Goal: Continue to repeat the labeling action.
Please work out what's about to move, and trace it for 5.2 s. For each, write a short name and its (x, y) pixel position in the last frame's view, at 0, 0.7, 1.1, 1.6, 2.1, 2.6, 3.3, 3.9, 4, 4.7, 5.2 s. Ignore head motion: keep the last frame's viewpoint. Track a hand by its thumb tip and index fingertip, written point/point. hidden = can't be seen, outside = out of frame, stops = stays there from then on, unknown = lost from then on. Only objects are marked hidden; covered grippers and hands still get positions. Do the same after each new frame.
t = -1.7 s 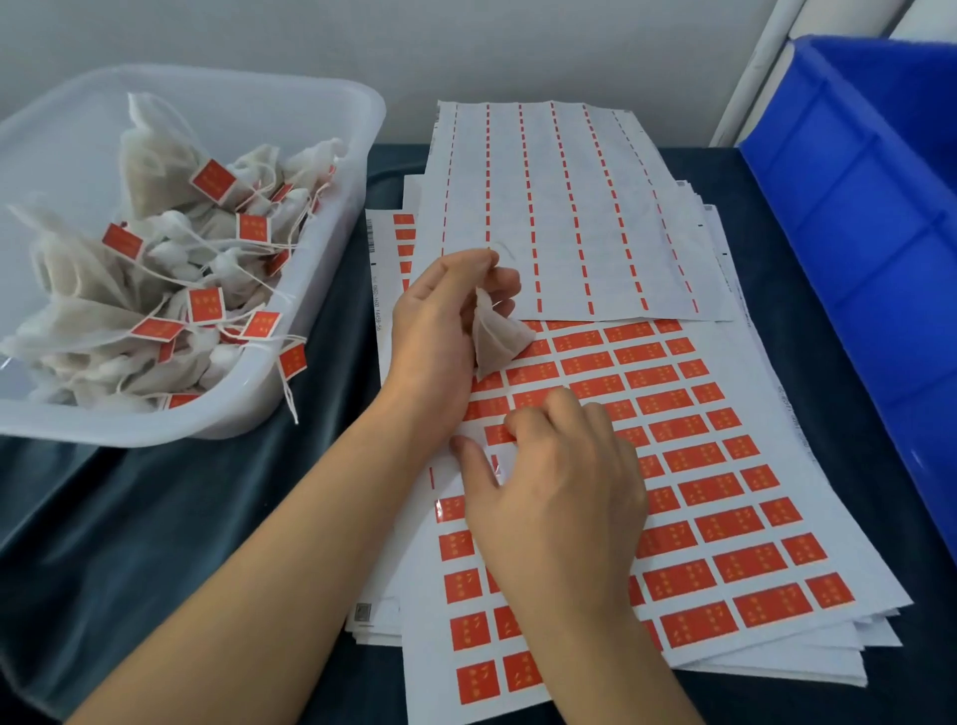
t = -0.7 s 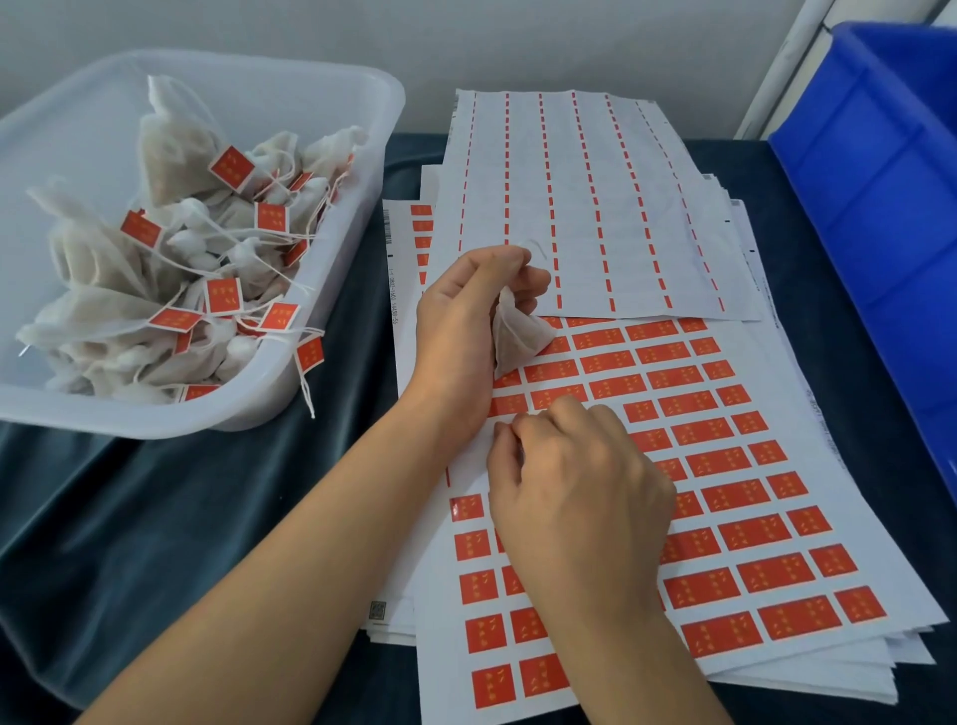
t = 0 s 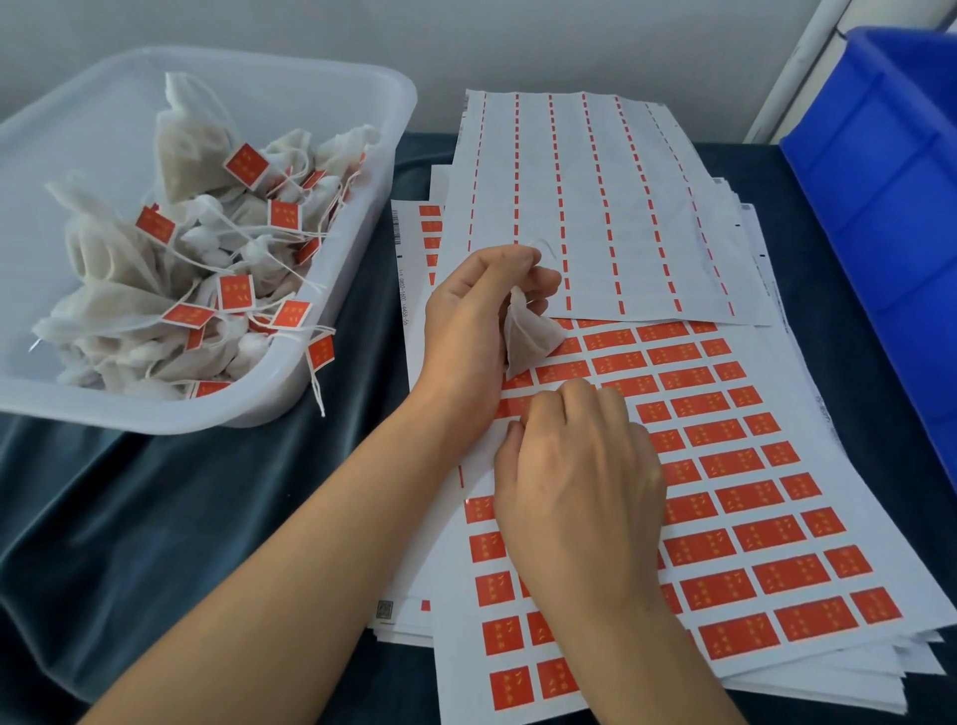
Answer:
left hand: (526, 258)/(549, 267) (524, 257)/(545, 263) (525, 258)/(545, 265) (523, 256)/(545, 265) (535, 273)/(544, 279) (522, 435)/(511, 263) (522, 415)/(509, 304) (516, 395)/(502, 302) (517, 396)/(502, 305) (520, 392)/(501, 314) (494, 382)/(507, 311)
right hand: (511, 452)/(544, 431) (501, 432)/(539, 425) (522, 420)/(542, 418) (503, 415)/(541, 398) (494, 433)/(530, 396) (535, 441)/(566, 408) (526, 435)/(556, 408) (520, 442)/(555, 406) (519, 438)/(554, 405) (526, 384)/(556, 384) (510, 377)/(557, 377)

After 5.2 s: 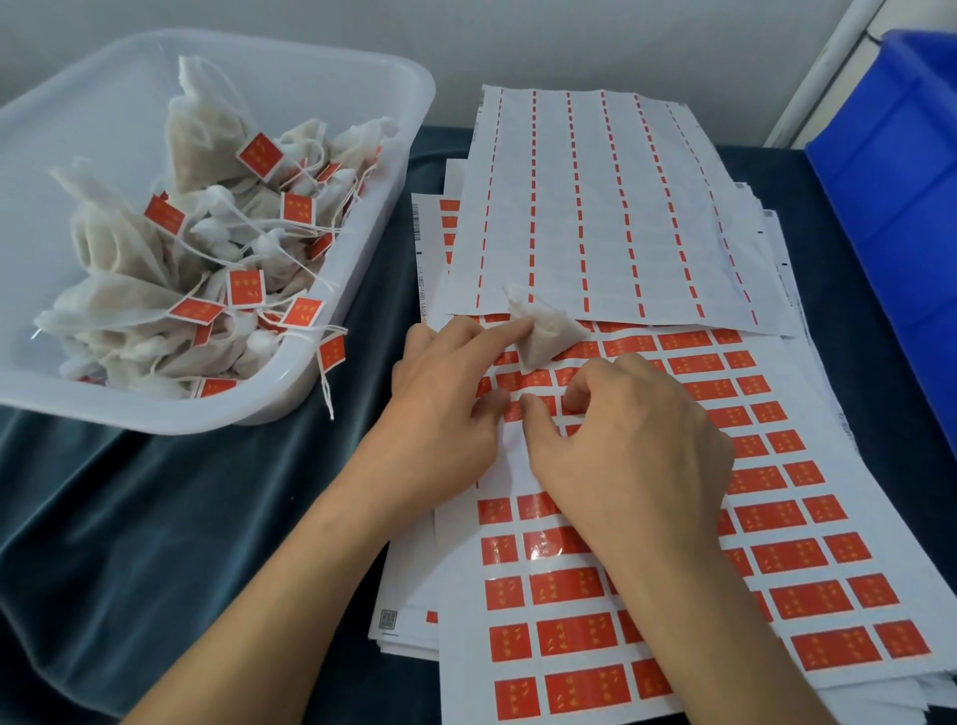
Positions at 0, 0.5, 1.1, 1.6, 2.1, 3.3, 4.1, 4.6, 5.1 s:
small white tea bag: (546, 333) (546, 333) (546, 333) (546, 333) (546, 333) (546, 333) (546, 333) (566, 343) (557, 341)
red sticker label: (561, 437) (561, 437) (561, 437) (561, 437) (580, 432) hidden (641, 237) (621, 244) (639, 254)
left hand: (506, 388)/(522, 315) (512, 385)/(521, 311) (516, 387)/(522, 310) (515, 385)/(523, 312) (518, 385)/(524, 310) (529, 355)/(525, 273) (548, 255)/(573, 234) (549, 288)/(563, 274) (544, 263)/(564, 286)
right hand: (524, 384)/(572, 385) (530, 414)/(568, 399) (524, 439)/(565, 402) (526, 414)/(564, 397) (545, 414)/(565, 396) (746, 250)/(734, 257) (625, 267)/(633, 253) (616, 265)/(620, 256) (631, 258)/(635, 251)

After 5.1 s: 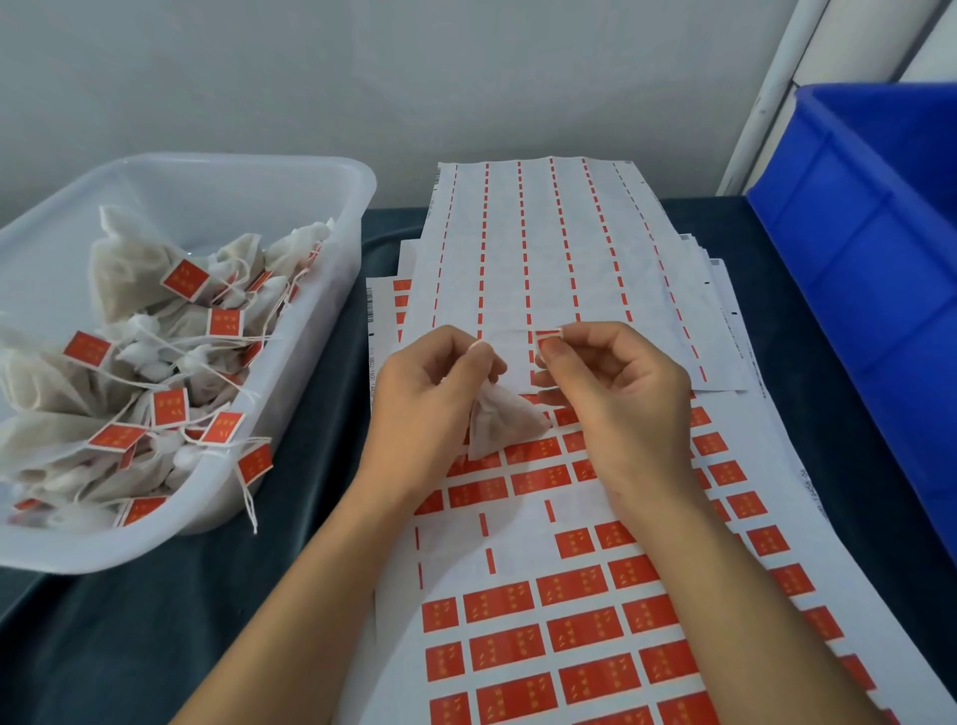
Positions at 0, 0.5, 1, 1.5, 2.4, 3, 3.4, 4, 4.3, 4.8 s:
small white tea bag: (502, 419) (510, 425) (519, 431) (515, 431) (503, 442) (512, 445) (514, 446) (520, 443) hidden hidden
red sticker label: (547, 342) (553, 324) (535, 335) (530, 337) (516, 342) (531, 358) (534, 359) (537, 356) (553, 356) (532, 338)
left hand: (478, 345)/(499, 366) (497, 337)/(516, 354) (517, 349)/(538, 359) (507, 346)/(537, 357) (505, 340)/(521, 367) (529, 357)/(533, 384) (532, 358)/(534, 384) (531, 359)/(544, 375) (531, 371)/(520, 359) (532, 355)/(531, 330)
right hand: (555, 336)/(559, 330) (562, 328)/(559, 328) (551, 338)/(544, 330) (548, 341)/(542, 327) (568, 337)/(546, 311) (555, 341)/(541, 356) (557, 341)/(546, 349) (551, 347)/(546, 350) (566, 341)/(561, 345) (561, 341)/(546, 341)

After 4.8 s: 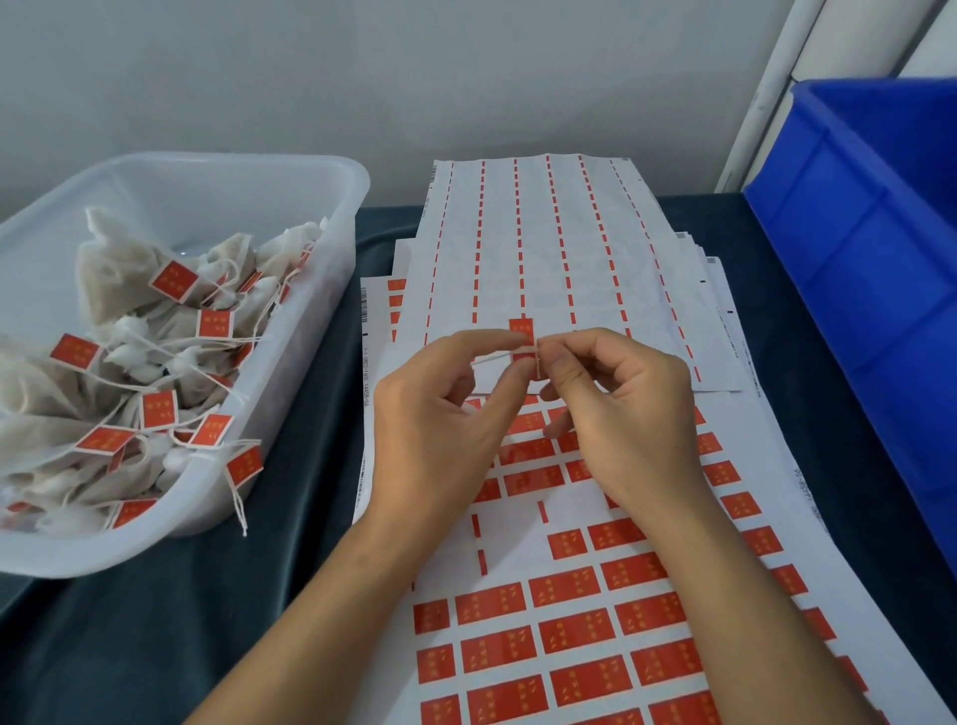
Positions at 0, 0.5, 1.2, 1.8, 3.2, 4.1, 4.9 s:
small white tea bag: hidden hidden hidden hidden (480, 457) (494, 462) (441, 461)
red sticker label: (523, 339) (524, 354) (539, 371) (535, 373) (525, 372) (526, 372) (464, 374)
left hand: (524, 356)/(523, 331) (524, 360)/(520, 340) (534, 358)/(530, 358) (526, 358)/(525, 361) (504, 354)/(511, 371) (517, 359)/(523, 371) (433, 400)/(449, 411)
right hand: (554, 342)/(539, 342) (560, 337)/(547, 337) (555, 338)/(546, 334) (554, 340)/(543, 344) (530, 378)/(516, 341) (537, 362)/(529, 361) (457, 352)/(457, 355)

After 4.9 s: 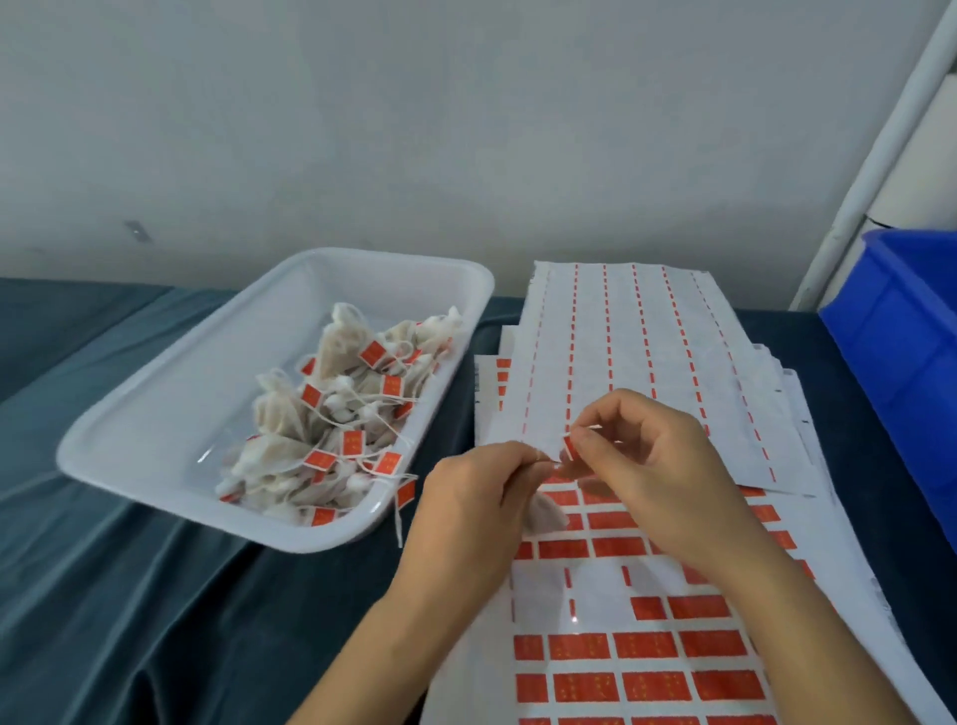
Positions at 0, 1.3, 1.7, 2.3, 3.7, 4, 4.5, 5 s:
small white tea bag: (543, 514) (327, 423) stops
red sticker label: (571, 447) (340, 397) stops
small white tea bag: hidden hidden hidden hidden outside (712, 395) (598, 478) (594, 478)
left hand: (547, 464)/(558, 474) (602, 489)/(630, 427) (654, 667)/(649, 566) (652, 599)/(643, 546) (698, 543)/(692, 496) (732, 435)/(682, 363) (605, 435)/(641, 458) (613, 441)/(630, 483)
right hand: (571, 430)/(572, 432) (607, 394)/(604, 392) (660, 500)/(665, 474) outside outside (752, 352)/(722, 336) (644, 426)/(630, 433) (646, 420)/(639, 436)

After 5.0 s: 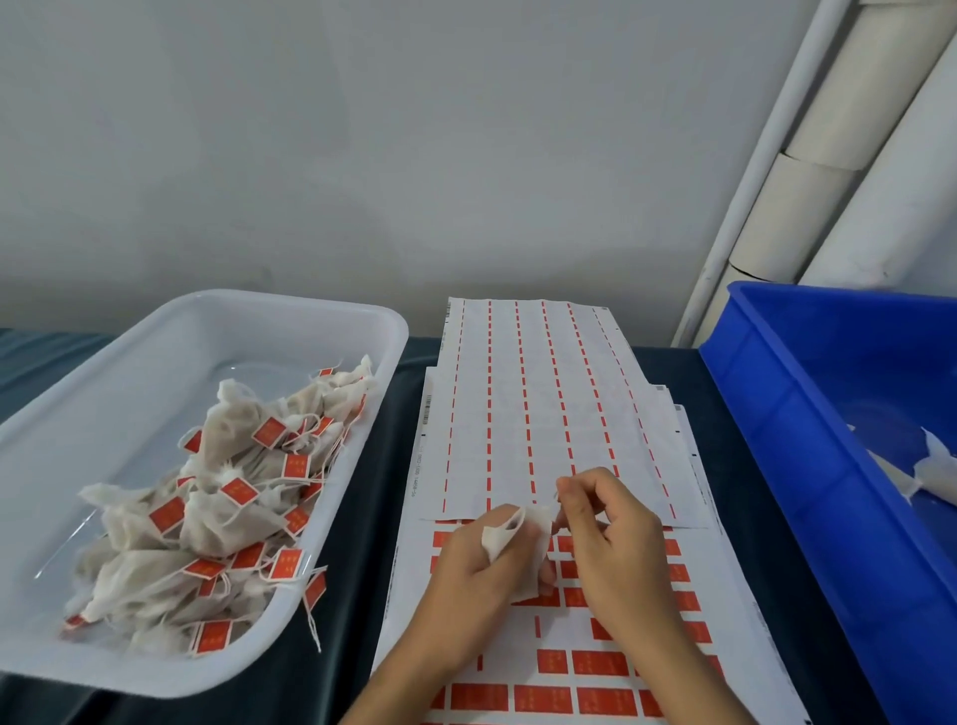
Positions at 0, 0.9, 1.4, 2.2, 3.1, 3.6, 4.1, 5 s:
small white tea bag: (519, 547) (533, 554) (517, 547) (546, 534) (542, 571) (499, 517) (545, 564) (561, 567)
left hand: (535, 508)/(553, 548) (547, 528)/(542, 579) (523, 531)/(515, 556) (548, 513)/(549, 553) (554, 545)/(561, 594) (498, 475)/(534, 464) (572, 553)/(562, 575) (575, 553)/(561, 564)
right hand: (564, 486)/(559, 499) (637, 439)/(600, 467) (586, 466)/(564, 506) (642, 454)/(610, 468) (671, 457)/(638, 470) (556, 508)/(548, 537) (582, 494)/(567, 506) (578, 483)/(564, 510)

